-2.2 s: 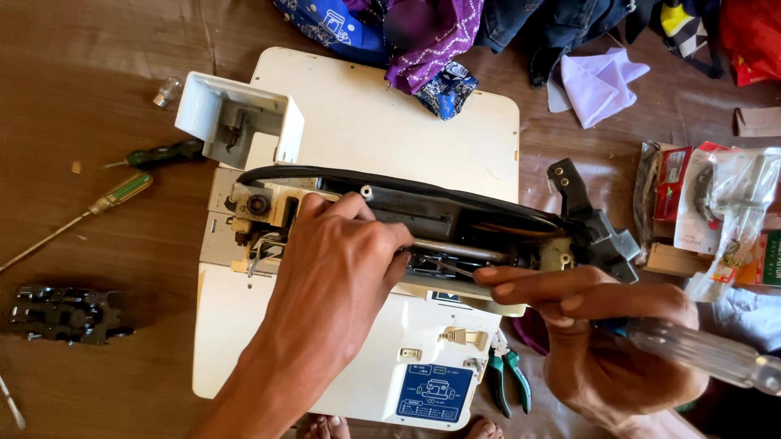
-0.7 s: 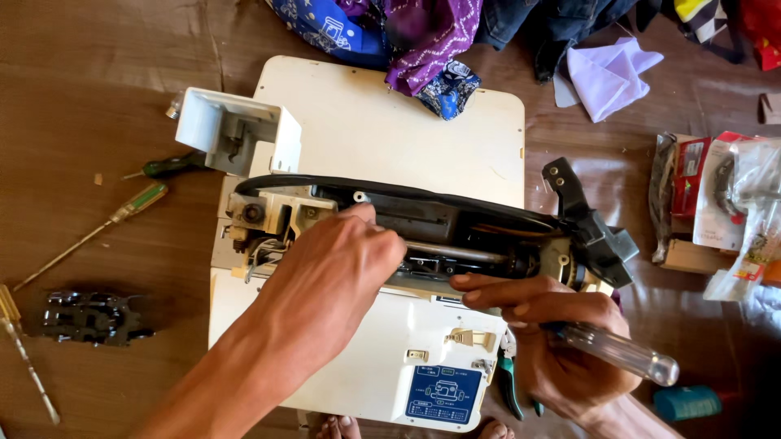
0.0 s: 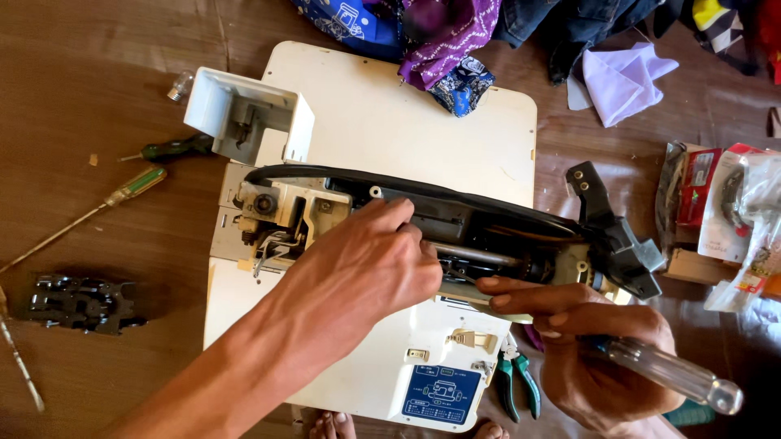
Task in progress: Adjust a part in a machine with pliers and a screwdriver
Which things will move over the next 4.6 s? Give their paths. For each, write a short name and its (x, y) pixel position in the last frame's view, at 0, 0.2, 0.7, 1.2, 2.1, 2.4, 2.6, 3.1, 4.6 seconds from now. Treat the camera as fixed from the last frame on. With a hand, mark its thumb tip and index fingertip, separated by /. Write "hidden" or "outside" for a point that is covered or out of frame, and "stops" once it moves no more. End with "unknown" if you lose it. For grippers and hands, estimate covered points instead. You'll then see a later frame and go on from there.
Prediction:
clear-handled screwdriver: (596, 345) (608, 330) (595, 389) (593, 391) (577, 395) (564, 377) (564, 375) (541, 398) (566, 426)
left hand: (382, 272)/(398, 283) (385, 267)/(399, 266) (397, 265)/(387, 286) (395, 264)/(390, 284) (414, 251)/(388, 281) (409, 241)/(395, 274) (407, 240)/(397, 274) (382, 229)/(407, 267) (380, 229)/(405, 262)
right hand: (555, 315)/(568, 329) (565, 313)/(577, 321) (558, 381)/(549, 358) (551, 396)/(553, 369) (552, 391)/(529, 369) (529, 374)/(522, 357) (528, 358)/(520, 353) (517, 381)/(504, 377) (539, 412)/(535, 381)

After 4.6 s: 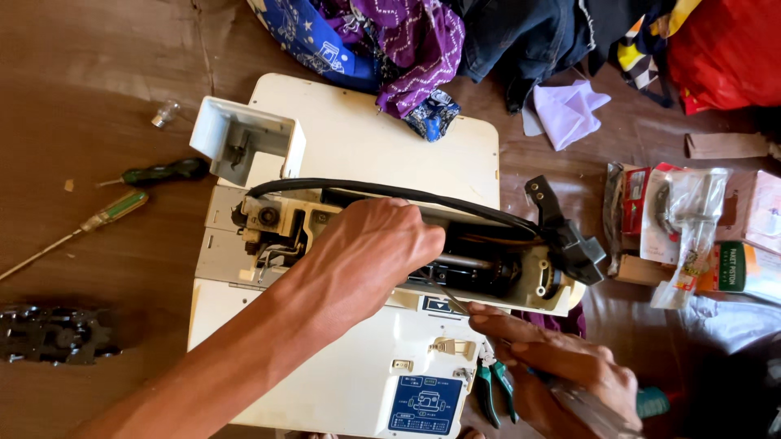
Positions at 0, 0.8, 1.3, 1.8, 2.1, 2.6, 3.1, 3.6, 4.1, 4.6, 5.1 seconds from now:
clear-handled screwdriver: (543, 379) (517, 378) (528, 348) (538, 337) (533, 333) (524, 317) (516, 305) (526, 306) (504, 309) (551, 308) (540, 333)
left hand: (373, 237)/(398, 265) (382, 230)/(394, 258) (374, 231)/(387, 258) (373, 231)/(378, 262) (369, 232)/(378, 260) (364, 239)/(380, 261) (376, 234)/(382, 262) (375, 232)/(384, 261) (378, 234)/(382, 260) (371, 234)/(382, 258) (359, 231)/(395, 245)
right hand: (521, 371)/(516, 347) (485, 360)/(490, 355) (506, 330)/(500, 328) (512, 323)/(512, 320) (516, 311)/(505, 326) (511, 304)/(497, 311) (503, 302)/(492, 299) (517, 292)/(503, 301) (510, 309)/(481, 303) (539, 291)/(522, 309) (519, 320)/(506, 318)

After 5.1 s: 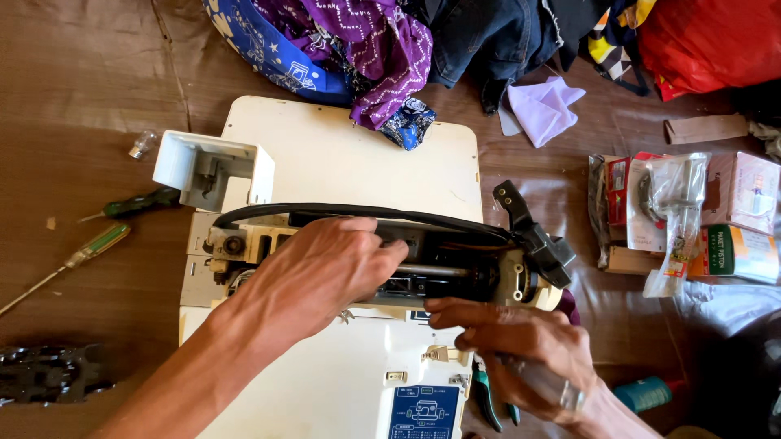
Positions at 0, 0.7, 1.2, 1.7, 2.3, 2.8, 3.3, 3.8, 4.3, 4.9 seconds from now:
clear-handled screwdriver: (500, 357) (502, 363) (519, 350) (530, 318) (532, 358) (480, 334) (485, 375) (494, 346) (494, 341) (490, 329)
left hand: (328, 258)/(364, 271) (321, 254)/(356, 279) (381, 273)/(382, 267) (372, 277)/(383, 284) (340, 256)/(321, 293) (361, 264)/(347, 268) (349, 255)/(332, 284) (354, 258)/(339, 286) (354, 262)/(346, 273) (374, 269)/(357, 272)
right hand: (480, 344)/(465, 345) (483, 340)/(473, 348) (503, 346)/(483, 345) (508, 317)/(519, 313) (515, 341)/(510, 348) (451, 321)/(476, 328) (454, 341)/(459, 348) (472, 318)/(486, 324) (471, 329)/(493, 331) (464, 324)/(486, 325)

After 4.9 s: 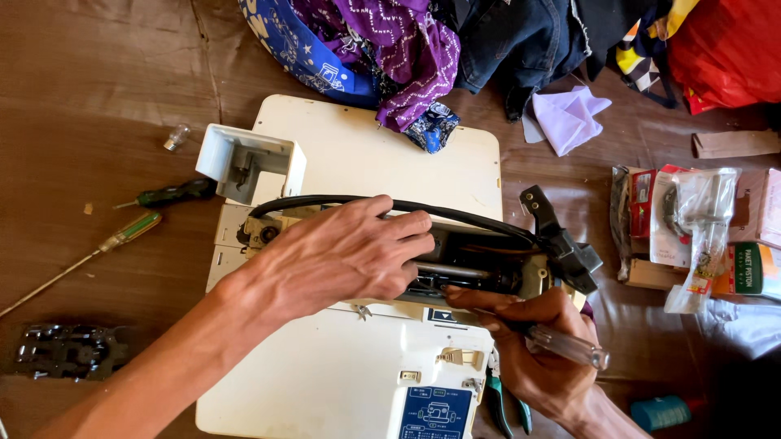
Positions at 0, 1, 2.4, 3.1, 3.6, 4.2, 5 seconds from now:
clear-handled screwdriver: (519, 327) (511, 318) (640, 346) (579, 334) (557, 356) (557, 356) hidden
small metal spring: hidden hidden (578, 379) (614, 394) (626, 434) (466, 324) hidden
left hand: (402, 264)/(386, 266) (323, 270)/(342, 276) (586, 405)/(573, 371) (618, 417)/(613, 388) (615, 437)/(614, 406) (397, 315)/(400, 290) (362, 285)/(364, 269)
right hand: (493, 320)/(515, 323) (492, 309)/(520, 315) (681, 386)/(676, 363) (601, 349)/(596, 352) outside (502, 326)/(482, 317) (414, 285)/(428, 288)

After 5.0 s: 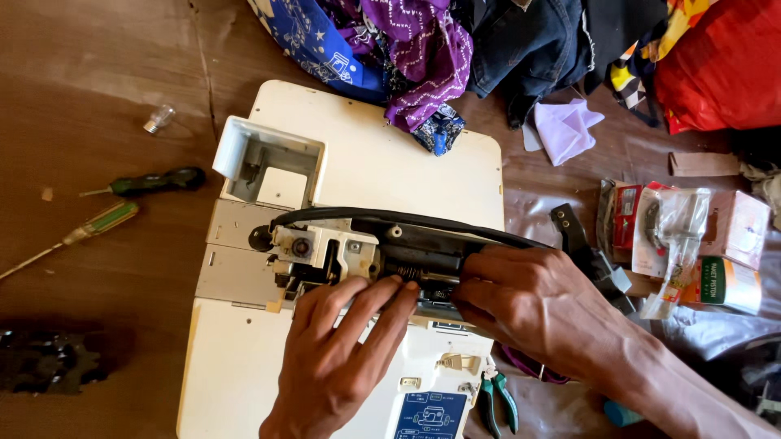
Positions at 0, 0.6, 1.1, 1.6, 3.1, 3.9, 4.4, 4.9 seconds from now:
left hand: (404, 303)/(411, 287) (394, 319)/(405, 299) (405, 321)/(404, 305) (401, 327)/(406, 305) (415, 385)/(404, 298) (415, 318)/(413, 291) (436, 311)/(415, 310) (441, 324)/(423, 303)
right hand: (453, 302)/(466, 305) (450, 287)/(466, 302) (457, 296)/(461, 305) (460, 305)/(458, 303) (454, 302)/(454, 306) (453, 300)/(454, 308) (450, 299)/(449, 308) (475, 288)/(459, 277)

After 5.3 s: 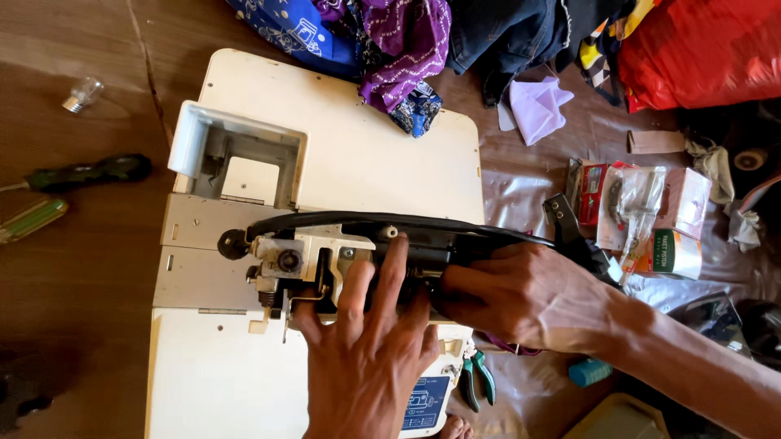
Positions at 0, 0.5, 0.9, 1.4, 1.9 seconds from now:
left hand: (426, 319)/(411, 317) (423, 313)/(408, 312) (404, 329)/(418, 295) (402, 334)/(407, 297) (439, 395)/(404, 300)
right hand: (448, 302)/(446, 303) (443, 301)/(444, 297) (440, 301)/(436, 297) (438, 304)/(434, 303) (442, 297)/(431, 291)

